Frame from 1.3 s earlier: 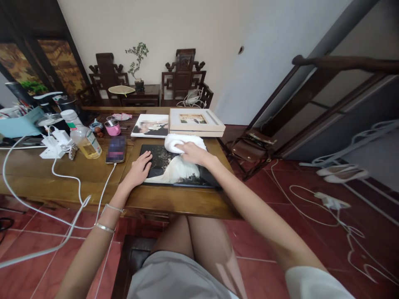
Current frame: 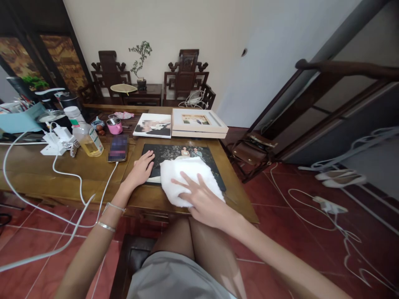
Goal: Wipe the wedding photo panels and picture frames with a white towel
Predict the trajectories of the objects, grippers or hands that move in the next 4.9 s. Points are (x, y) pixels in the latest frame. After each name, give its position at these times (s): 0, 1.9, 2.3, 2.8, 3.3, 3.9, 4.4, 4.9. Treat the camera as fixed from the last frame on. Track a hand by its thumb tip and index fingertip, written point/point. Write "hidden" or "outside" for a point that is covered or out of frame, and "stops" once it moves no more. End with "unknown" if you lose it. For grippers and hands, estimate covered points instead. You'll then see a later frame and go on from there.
white towel: (187, 181) (181, 147) (211, 169) (202, 157) (206, 169) (197, 147) (203, 184) (189, 145)
right hand: (197, 203)/(177, 199) (180, 156)/(171, 154) (216, 185)/(202, 181) (209, 172)/(196, 170) (215, 189)/(199, 185) (199, 158)/(188, 157) (216, 210)/(197, 208) (188, 158)/(177, 152)

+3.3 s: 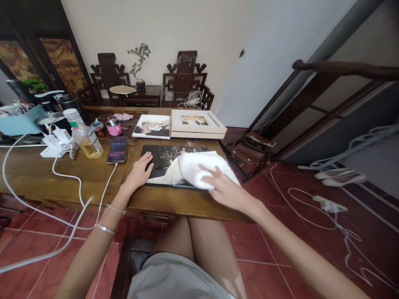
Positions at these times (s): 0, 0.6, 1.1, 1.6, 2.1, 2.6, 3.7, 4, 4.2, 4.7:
white towel: (205, 169) (196, 148) (202, 185) (188, 147) (189, 177) (184, 154) (179, 177) (203, 167) (202, 156) (178, 178)
right hand: (214, 189)/(198, 185) (198, 159)/(187, 158) (216, 211)/(196, 209) (187, 159)/(176, 153) (196, 200)/(177, 194) (182, 167)/(171, 160) (185, 200)/(166, 196) (205, 184)/(191, 178) (196, 168)/(186, 162) (189, 200)/(170, 198)

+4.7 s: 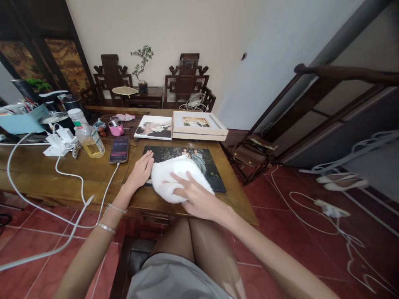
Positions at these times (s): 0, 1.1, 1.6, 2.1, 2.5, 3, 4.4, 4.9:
white towel: (179, 179) (214, 159) (175, 169) (269, 139) (235, 188) (247, 164) (210, 170) (210, 170)
dark wedding photo panel with white back and stand: (181, 168) (181, 168) (178, 167) (210, 138) (206, 158) (185, 171) (181, 168) (181, 168)
left hand: (153, 159)/(155, 153) (154, 163)/(155, 156) (135, 143)/(136, 137) (160, 171)/(156, 163) (156, 164)/(157, 164) (151, 157)/(150, 162) (156, 170)/(156, 160) (155, 169)/(155, 158)
right hand: (190, 200)/(171, 198) (212, 173)/(202, 169) (162, 191)/(157, 183) (218, 144)/(226, 151) (241, 154)/(248, 151) (251, 191)/(255, 200) (215, 187)/(199, 185) (218, 189)/(200, 186)

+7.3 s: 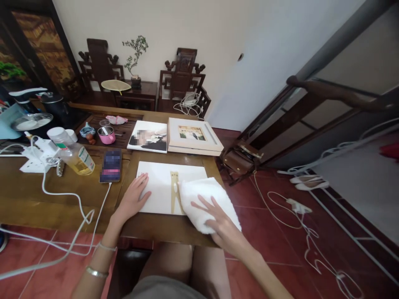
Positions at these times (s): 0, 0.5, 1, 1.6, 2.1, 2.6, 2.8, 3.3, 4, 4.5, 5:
white towel: (208, 204) (202, 177) (206, 191) (212, 210) (186, 195) (180, 175) (170, 196) (176, 181) (168, 167) (188, 167) (210, 199)
left hand: (151, 192)/(153, 177) (147, 187)/(150, 176) (148, 188)/(150, 176) (148, 187)/(151, 176) (148, 189)/(151, 176) (147, 187)/(148, 174) (145, 184)/(147, 173) (145, 184)/(147, 173) (148, 187)/(150, 177) stops
right hand: (220, 229)/(206, 232) (205, 195)/(191, 191) (211, 208)/(197, 205) (225, 236)/(205, 233) (189, 216)/(172, 211) (177, 191)/(164, 183) (169, 216)/(154, 213) (169, 196)/(158, 189) (162, 178)/(152, 174) (186, 176)/(175, 174) (221, 221)/(204, 218)

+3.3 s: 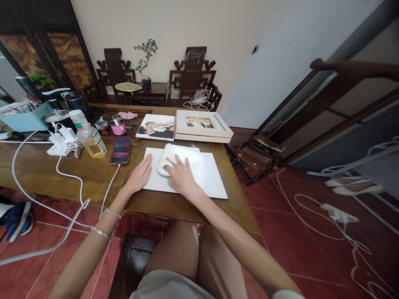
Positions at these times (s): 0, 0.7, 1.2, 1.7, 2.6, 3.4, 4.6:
white towel: (181, 163) (173, 150) (194, 150) (216, 179) (218, 184) (222, 196) (212, 161)
right hand: (173, 177)/(163, 171) (167, 160)/(158, 158) (191, 159)/(181, 158) (227, 201)/(209, 198) (230, 208)/(211, 206) (238, 224)/(216, 223) (219, 175)/(202, 176)

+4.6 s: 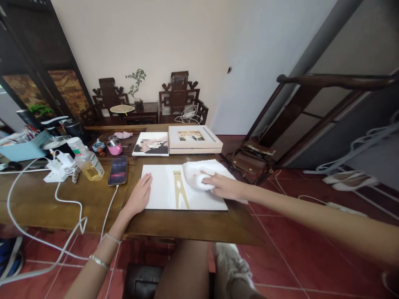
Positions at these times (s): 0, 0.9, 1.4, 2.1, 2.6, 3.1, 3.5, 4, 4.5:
white towel: (208, 175) (197, 173) (181, 176) (180, 183) (175, 188) (180, 170) (169, 204) (160, 166) (202, 171)
right hand: (216, 189)/(201, 191) (196, 189)/(183, 184) (186, 193)/(171, 188) (187, 200)/(172, 195) (178, 207)/(164, 205) (180, 184)/(168, 179) (179, 223)/(164, 227) (161, 175)/(150, 176) (206, 186)/(195, 184)

